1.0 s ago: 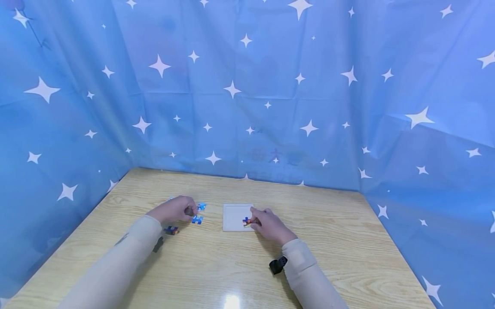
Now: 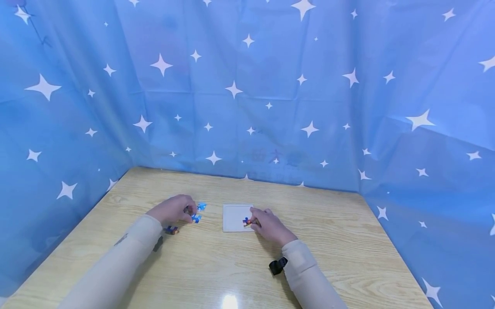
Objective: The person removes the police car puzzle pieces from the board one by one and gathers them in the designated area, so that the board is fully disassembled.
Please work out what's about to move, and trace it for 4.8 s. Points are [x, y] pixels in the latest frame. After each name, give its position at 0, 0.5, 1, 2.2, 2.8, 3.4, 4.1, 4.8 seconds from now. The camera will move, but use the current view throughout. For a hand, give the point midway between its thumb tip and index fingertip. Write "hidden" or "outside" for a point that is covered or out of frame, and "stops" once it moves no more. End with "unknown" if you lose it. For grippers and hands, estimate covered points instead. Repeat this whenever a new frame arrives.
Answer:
red, yellow and blue puzzle piece: [247, 222] [247, 222] [247, 221] [237, 215] [225, 214] [217, 217] [204, 223] [196, 227]
left hand: [200, 219] [224, 215] [250, 223] [239, 219] [228, 217] [218, 219] [205, 225] [196, 229]

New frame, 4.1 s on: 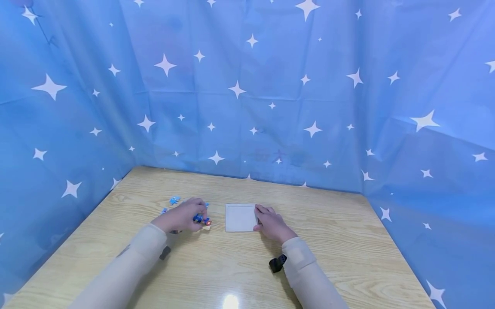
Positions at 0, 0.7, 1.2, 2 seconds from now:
red, yellow and blue puzzle piece: [207, 222] [198, 227] [195, 228] [194, 229]
left hand: [207, 225] [199, 229] [196, 231] [203, 217]

